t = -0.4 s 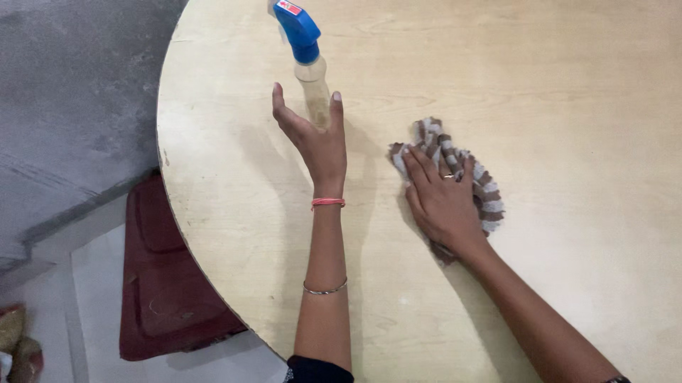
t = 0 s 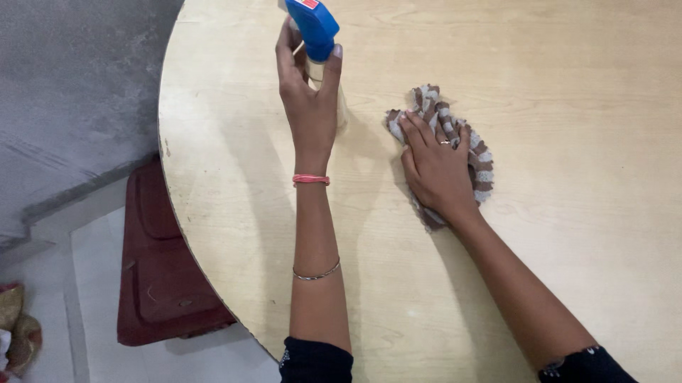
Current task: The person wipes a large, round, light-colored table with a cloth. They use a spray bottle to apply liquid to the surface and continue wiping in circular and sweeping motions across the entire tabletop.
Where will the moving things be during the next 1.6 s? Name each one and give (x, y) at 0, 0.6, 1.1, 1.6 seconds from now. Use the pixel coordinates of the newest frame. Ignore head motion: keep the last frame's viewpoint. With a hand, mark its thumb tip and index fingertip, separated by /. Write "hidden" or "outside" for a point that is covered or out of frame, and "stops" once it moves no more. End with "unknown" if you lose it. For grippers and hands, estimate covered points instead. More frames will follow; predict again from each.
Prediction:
clear spray bottle with blue nozzle: (319, 62) (323, 126) (318, 121) (338, 106)
brown and white striped cloth: (444, 154) (441, 157) (446, 162) (484, 165)
left hand: (340, 46)/(290, 12) (352, 71)/(335, 90) (336, 63)/(325, 87) (368, 51)/(347, 63)
right hand: (408, 150)/(405, 117) (406, 153)/(406, 124) (413, 155)/(411, 127) (449, 156)/(449, 125)

